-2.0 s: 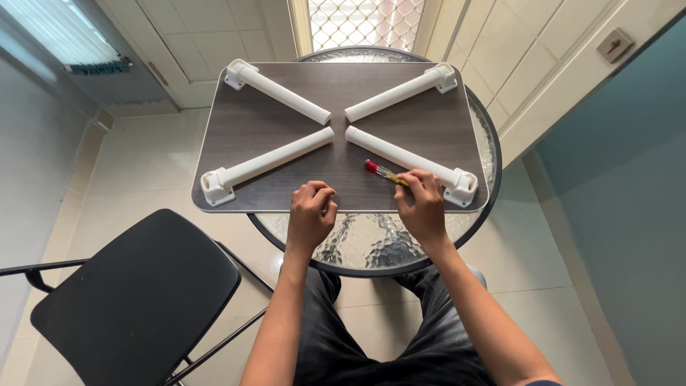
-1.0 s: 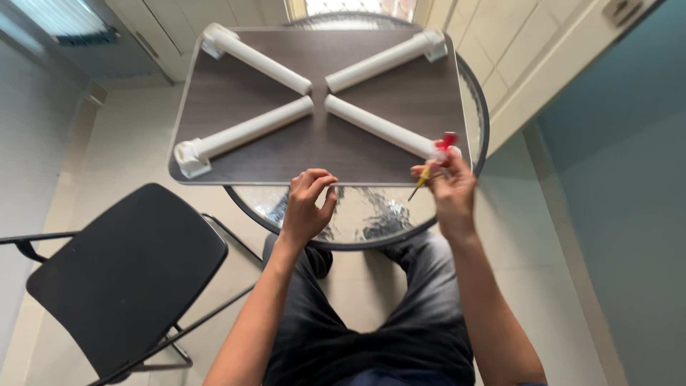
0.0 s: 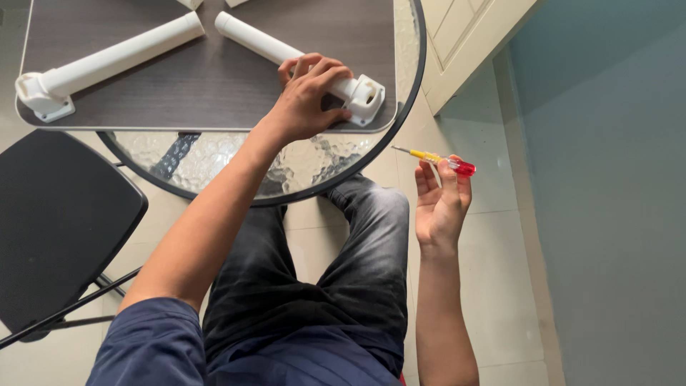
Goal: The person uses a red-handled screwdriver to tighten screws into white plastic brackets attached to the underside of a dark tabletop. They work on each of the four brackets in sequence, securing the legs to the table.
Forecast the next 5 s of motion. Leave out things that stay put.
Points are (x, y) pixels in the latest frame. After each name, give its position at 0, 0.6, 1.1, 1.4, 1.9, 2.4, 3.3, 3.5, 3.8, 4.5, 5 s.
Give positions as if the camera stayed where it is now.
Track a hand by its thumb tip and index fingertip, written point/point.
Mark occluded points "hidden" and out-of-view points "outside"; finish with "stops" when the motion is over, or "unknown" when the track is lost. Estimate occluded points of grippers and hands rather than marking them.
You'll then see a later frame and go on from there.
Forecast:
red-handled screwdriver: (439, 161) (450, 117) (414, 100) (377, 122) (365, 118) (353, 109) (362, 106) (352, 100) (358, 104) stops
dark tabletop with white folding legs: (211, 21) (220, 25) (220, 29) (218, 35) (217, 39) (219, 39) (227, 33) stops
left hand: (347, 121)/(349, 81) (335, 133)/(346, 101) (340, 82)/(320, 87) (338, 101)/(339, 87) (340, 130)/(340, 107) (340, 123)/(340, 105) (344, 129)/(359, 101) (351, 129)/(364, 99) (357, 128)/(361, 111) (352, 121)/(362, 100) (353, 127)/(361, 104)
right hand: (447, 164)/(450, 158) (445, 116)/(463, 103) (405, 99)/(448, 82) (370, 129)/(398, 108) (360, 128)/(377, 102) (349, 111)/(368, 100) (363, 100)/(366, 90) (357, 98)/(355, 87) (349, 94)/(355, 86) (353, 96)/(361, 86) (343, 100)/(353, 88)

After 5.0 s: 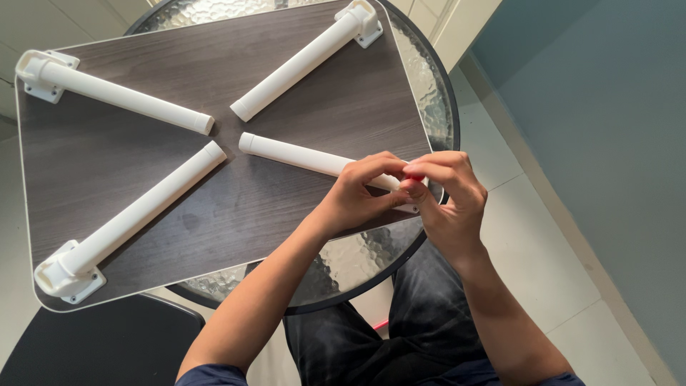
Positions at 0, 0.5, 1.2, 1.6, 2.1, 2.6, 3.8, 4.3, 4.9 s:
red-handled screwdriver: (412, 179) (414, 182) (409, 172) (422, 190) (425, 188) (423, 190) (418, 193) (425, 176) (424, 173)
left hand: (411, 201)/(412, 173) (415, 199)/(413, 171) (414, 189)/(408, 167) (397, 207)/(389, 186) (384, 279)/(366, 296) (365, 352)/(356, 356) (376, 259)/(361, 263) (412, 186)/(419, 167) (421, 187)/(420, 170)
right hand: (400, 183)/(409, 168) (402, 184)/(412, 168) (420, 169)/(410, 157) (422, 177)/(418, 166) (409, 192)/(414, 166) (418, 185)/(417, 167) (416, 184)/(416, 164) (410, 179)/(425, 167) (417, 180)/(428, 156)

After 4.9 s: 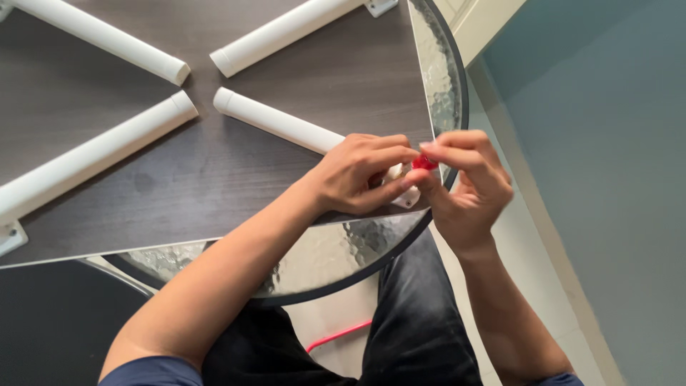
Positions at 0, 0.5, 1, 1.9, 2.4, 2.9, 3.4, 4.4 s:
red-handled screwdriver: (418, 165) (414, 158) (418, 156) (413, 152) (418, 155) (421, 157) (418, 163) (420, 168)
left hand: (412, 182)/(414, 162) (417, 173)/(409, 159) (419, 179)/(413, 152) (414, 173)/(419, 145) (413, 175)/(420, 151) (415, 180)/(416, 155) (403, 173)/(416, 146) (418, 183)/(413, 160)
right hand: (409, 170)/(426, 143) (407, 161)/(421, 136) (405, 159)/(417, 134) (413, 169)/(428, 129) (426, 157)/(436, 133) (428, 147)/(436, 133) (403, 167)/(415, 149) (427, 172)/(433, 150)

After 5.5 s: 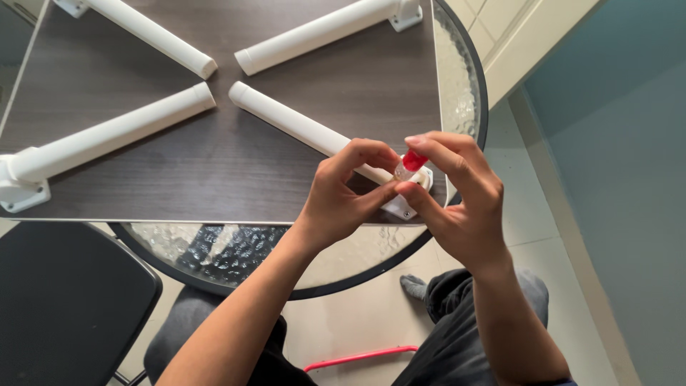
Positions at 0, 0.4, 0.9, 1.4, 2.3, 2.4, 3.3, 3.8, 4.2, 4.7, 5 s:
red-handled screwdriver: (406, 168) (446, 177) (429, 194) (421, 191) (432, 191) (428, 188) (429, 202) stops
left hand: (403, 188)/(392, 159) (396, 186)/(391, 156) (401, 194)/(404, 182) (411, 200)/(413, 179) (425, 211)/(421, 192) (427, 215)/(421, 191) (430, 227)/(427, 198) (431, 223)/(420, 204) (424, 222)/(424, 202) (420, 224)/(422, 196) (425, 224)/(420, 197)
right hand: (398, 185)/(416, 143) (448, 183)/(481, 149) (431, 202)/(452, 166) (421, 203)/(436, 167) (416, 195)/(434, 167) (421, 193)/(436, 170) (435, 206)/(448, 183) (420, 207)/(434, 179) (434, 202)/(436, 177) (426, 196)/(433, 175) (410, 222)/(435, 180)

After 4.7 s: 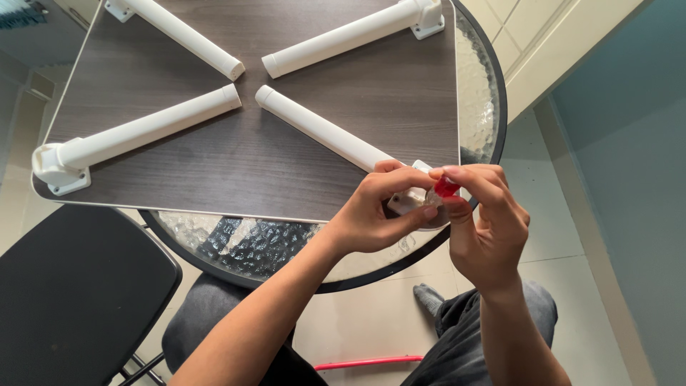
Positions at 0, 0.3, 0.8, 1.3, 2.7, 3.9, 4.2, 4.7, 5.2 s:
red-handled screwdriver: (438, 193) (440, 197) (440, 193) (444, 184) (427, 170) (404, 165) (404, 171) (405, 165) (410, 160)
left hand: (435, 219)/(438, 192) (440, 220)/(436, 192) (436, 213)/(430, 176) (435, 207)/(429, 164) (384, 198)/(392, 155) stops
right hand: (441, 190)/(449, 169) (425, 214)/(451, 174) (430, 210)/(455, 166) (441, 192)/(460, 154) (428, 181)/(464, 149) (406, 173)/(433, 135) (398, 181)/(427, 143) (402, 176)/(433, 131) (411, 169)/(438, 130)

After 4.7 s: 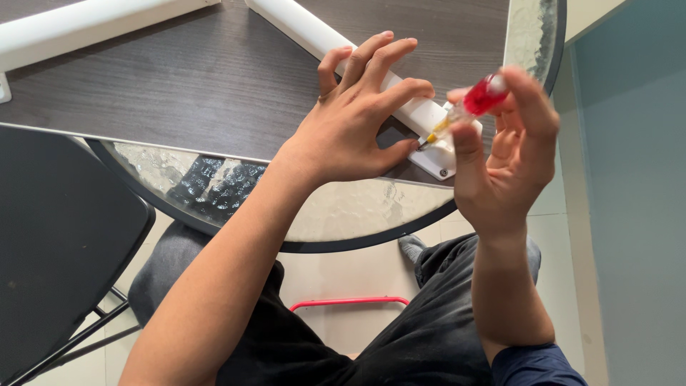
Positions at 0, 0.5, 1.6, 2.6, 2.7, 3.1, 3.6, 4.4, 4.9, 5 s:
red-handled screwdriver: (459, 115) (464, 109) (529, 91) (519, 93) (515, 94) (507, 112) (520, 111) (527, 94) stops
left hand: (411, 153)/(425, 99) (409, 153)/(426, 100) (439, 179)/(457, 109) (481, 153)/(501, 91) (499, 129)/(522, 75) (504, 135)/(492, 95) (512, 130)/(504, 78) (509, 121)/(516, 59) (510, 126)/(523, 52) (506, 120)/(520, 53)
right hand: (452, 130)/(509, 72) (460, 121)/(515, 70) (529, 99)/(584, 59) (514, 94)/(545, 46) (526, 95)/(548, 57) (492, 117)/(532, 76) (506, 112)/(545, 72) (537, 95)/(577, 49) (536, 92)/(580, 43) (543, 88)/(571, 50)

